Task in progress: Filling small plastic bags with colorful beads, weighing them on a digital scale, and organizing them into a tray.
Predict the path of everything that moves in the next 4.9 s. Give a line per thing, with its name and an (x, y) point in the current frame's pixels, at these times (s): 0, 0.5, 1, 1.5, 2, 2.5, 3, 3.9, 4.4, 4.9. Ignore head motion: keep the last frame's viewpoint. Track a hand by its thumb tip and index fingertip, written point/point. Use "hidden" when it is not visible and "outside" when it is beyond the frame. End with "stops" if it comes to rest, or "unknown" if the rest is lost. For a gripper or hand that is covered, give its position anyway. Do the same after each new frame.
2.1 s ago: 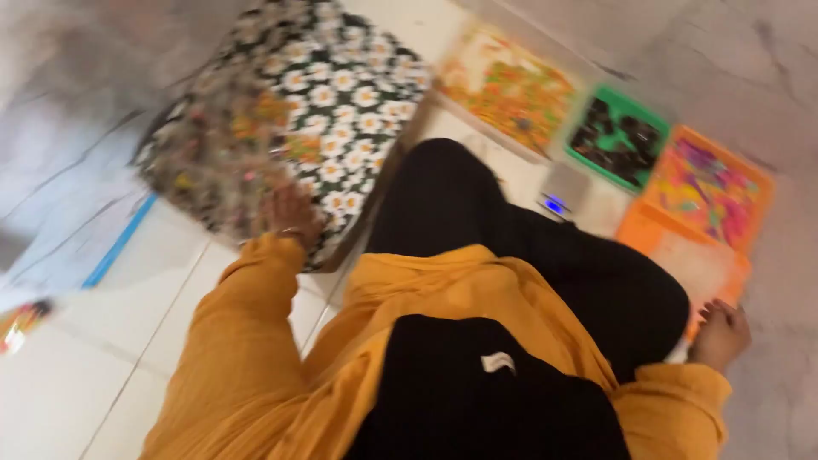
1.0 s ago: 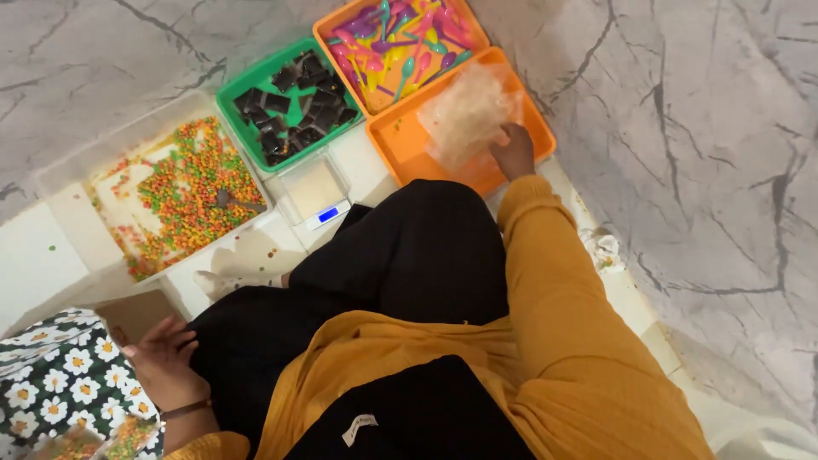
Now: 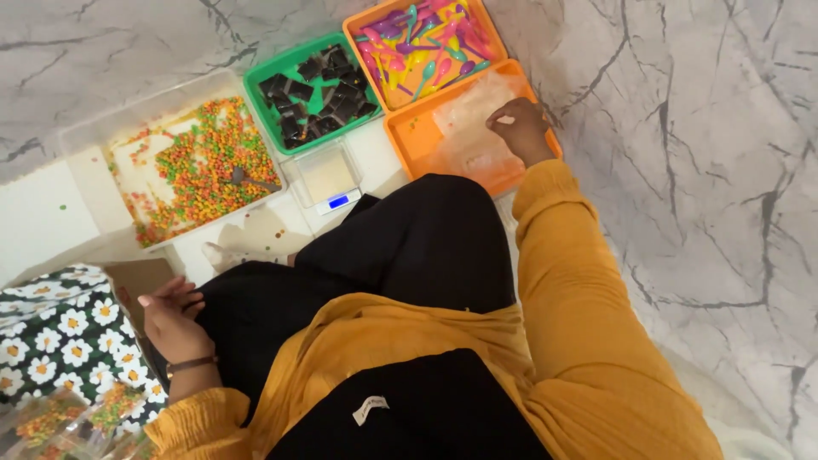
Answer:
clear plastic zip bag: (479, 134) (441, 172) (350, 363) (339, 443) (340, 387) (332, 414) (335, 412) (230, 241) (214, 206) (218, 207)
left hand: (141, 299)/(178, 279) (244, 323)/(207, 315) (393, 387)/(344, 339) (390, 452)/(353, 377) (286, 384)/(302, 373) outside/(258, 378) (377, 439)/(330, 366) (266, 238)/(212, 199) (248, 211)/(190, 186) (251, 213)/(195, 185)
right hand: (489, 126)/(492, 126) (494, 169)/(497, 166) (377, 330)/(376, 322) (368, 452)/(358, 459) (372, 407)/(368, 418) (369, 407)/(370, 413) outside/(373, 422) (373, 168)/(365, 157) (367, 85)/(375, 80) (396, 83)/(399, 81)

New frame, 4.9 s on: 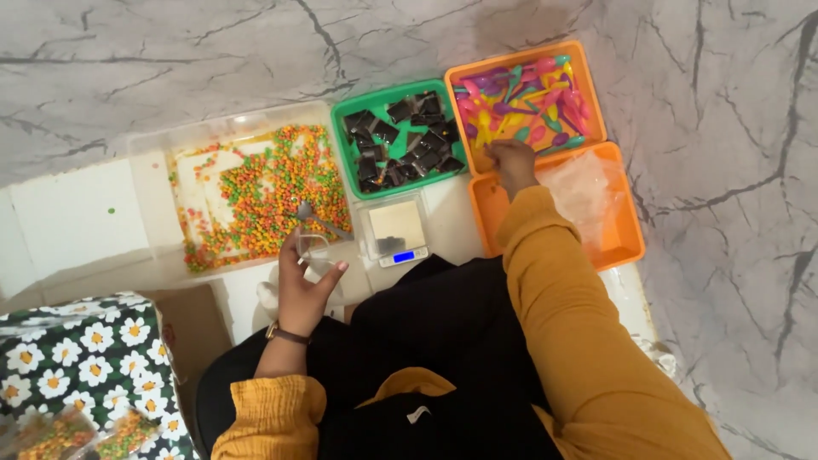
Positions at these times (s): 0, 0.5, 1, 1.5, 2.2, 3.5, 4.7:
clear plastic zip bag: (316, 256) (332, 261) (349, 280) (362, 305) (245, 243) (231, 227) (273, 228)
small yellow plastic spoon: (489, 152) (455, 203) (383, 286) (371, 298) (248, 244) (235, 227) (273, 226)
metal spoon: (322, 222) (322, 222) (322, 222) (322, 222) (322, 222) (306, 212) (362, 214)
left hand: (347, 267)/(296, 228) (364, 269)/(321, 231) (374, 289)/(342, 255) (385, 309)/(356, 282) (284, 240)/(208, 222) (270, 220)/(195, 197) (306, 240)/(255, 202)
right hand: (490, 144)/(493, 142) (423, 213)/(431, 204) (358, 293)/(349, 278) (377, 319)/(363, 312) (376, 256)/(371, 248) (310, 213)/(309, 207) (398, 191)/(386, 200)

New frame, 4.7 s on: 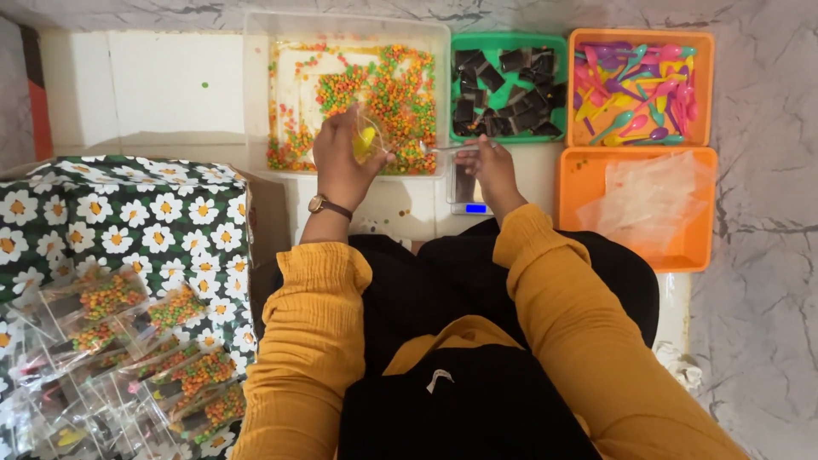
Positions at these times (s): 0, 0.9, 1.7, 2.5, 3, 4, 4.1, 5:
clear plastic zip bag: (367, 138) (369, 140) (375, 142) (364, 142) (361, 140) (379, 142) (367, 137) (338, 124)
metal spoon: (441, 149) (450, 106) (431, 165) (443, 132) (414, 156) (406, 127) (407, 117) (423, 165)
left hand: (394, 160)/(358, 106) (392, 159)/(362, 118) (401, 155)/(364, 112) (382, 157)/(350, 120) (386, 152)/(346, 116) (404, 159)/(363, 117) (389, 141)/(354, 113) (366, 133)/(325, 99)
right hand: (486, 135)/(468, 142) (473, 128)/(463, 114) (462, 161)/(451, 158) (462, 138)/(456, 129) (429, 153)/(423, 148) (435, 131)/(426, 121) (444, 132)/(436, 120) (456, 161)/(444, 158)

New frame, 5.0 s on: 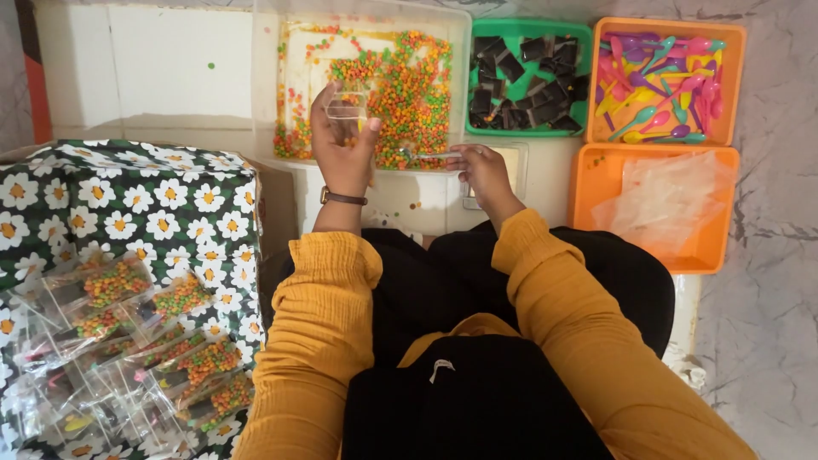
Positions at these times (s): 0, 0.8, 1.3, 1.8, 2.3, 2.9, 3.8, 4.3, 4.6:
clear plastic zip bag: (348, 112) (388, 128) (382, 113) (374, 107) (367, 109) (353, 111) (371, 118) (391, 135) (387, 125)
small yellow plastic spoon: hidden hidden (385, 112) (374, 105) (369, 106) (359, 107) (372, 118) (389, 140) (387, 135)
metal spoon: (432, 156) (426, 111) (411, 113) (335, 119) (434, 101) (438, 104) (447, 149) (470, 107) (433, 105)
left hand: (377, 122)/(334, 85) (412, 144)/(377, 98) (413, 128)/(364, 79) (410, 119)/(352, 71) (403, 117)/(344, 76) (387, 113)/(328, 80) (397, 127)/(356, 86) (410, 156)/(387, 110) (413, 141)/(377, 103)
right hand: (466, 152)/(454, 148) (461, 132)/(453, 118) (422, 104)/(417, 103) (377, 100)/(372, 94) (460, 78)/(455, 83) (476, 97)/(471, 95) (480, 134)/(468, 137) (522, 93)/(507, 95) (473, 108)/(464, 102)

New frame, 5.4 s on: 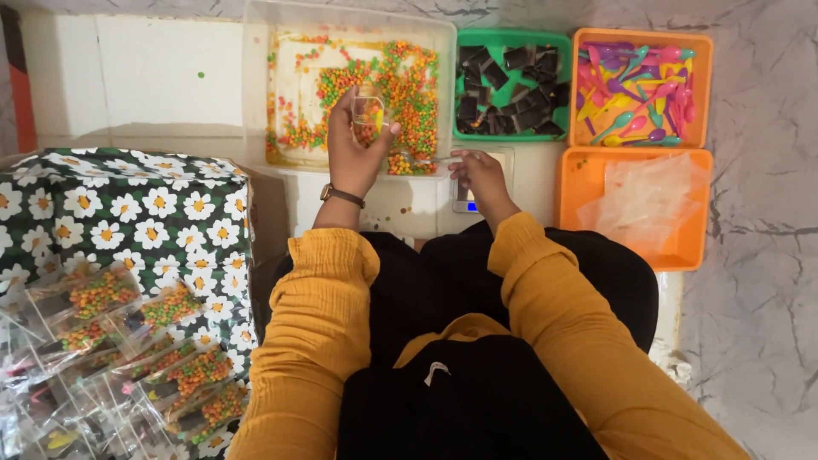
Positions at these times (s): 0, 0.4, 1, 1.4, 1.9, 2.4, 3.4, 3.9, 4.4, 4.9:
clear plastic zip bag: (368, 120) (381, 131) (371, 120) (385, 138) (401, 140) (400, 163) (404, 138) (415, 141) (495, 150) (471, 147)
small yellow plastic spoon: (377, 119) (385, 132) (377, 114) (391, 137) hidden hidden hidden hidden hidden hidden
metal spoon: (435, 160) (460, 128) (445, 114) (384, 109) stops
left hand: (397, 126)/(355, 86) (405, 147)/(371, 105) (399, 123)/(360, 91) (411, 151)/(376, 117) (429, 162)/(399, 127) (404, 143)/(392, 149) (430, 153)/(394, 114) (447, 184)/(391, 90) (381, 155)/(347, 104) (288, 158)/(287, 130)
right hand: (465, 153)/(455, 152) (503, 128)/(491, 125) (482, 133)/(472, 121) (436, 203)/(433, 176) (414, 142)/(412, 129) (446, 103)/(454, 78) (420, 138)/(419, 129) (431, 145)/(429, 135) (530, 156)/(534, 148) (533, 138)/(545, 129)

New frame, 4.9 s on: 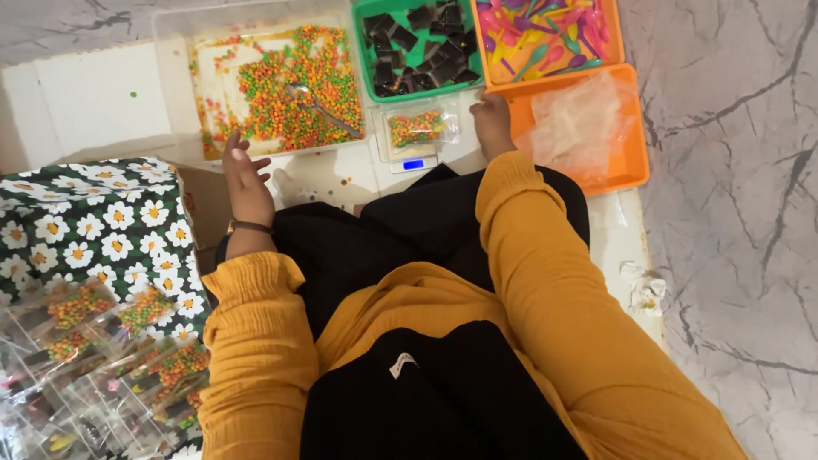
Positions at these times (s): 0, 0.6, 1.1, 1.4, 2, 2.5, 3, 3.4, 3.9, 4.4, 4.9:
clear plastic zip bag: (419, 128) (419, 128) (417, 126) (424, 113) (372, 149) (380, 143) (380, 140) (372, 136) (382, 157) (439, 247) (451, 296)
small yellow plastic spoon: hidden hidden hidden hidden (374, 140) (383, 131) (381, 124) (373, 124) (389, 156) (442, 266) hidden
small dark brown sachet: hidden hidden hidden hidden hidden hidden (431, 9) (424, 20) (431, 130) (466, 265) (457, 322)
left hand: (235, 152)/(233, 132) (204, 152)/(235, 135) (217, 149)/(254, 138) (322, 165)/(298, 138) (390, 169)/(360, 111) (401, 154)/(370, 98) (399, 144)/(369, 93) (391, 144)/(359, 93) (410, 179)/(383, 121) (469, 281)/(443, 228) (478, 321)/(458, 289)
right hand: (473, 106)/(484, 95) (465, 113)/(472, 112) (451, 127)/(452, 125) (436, 117)/(438, 115) (393, 143)/(386, 129) (423, 36)/(425, 34) (430, 7)/(430, 11) (430, 15)/(431, 6) (444, 113)/(435, 106) (475, 247)/(466, 248) (462, 311)/(455, 297)

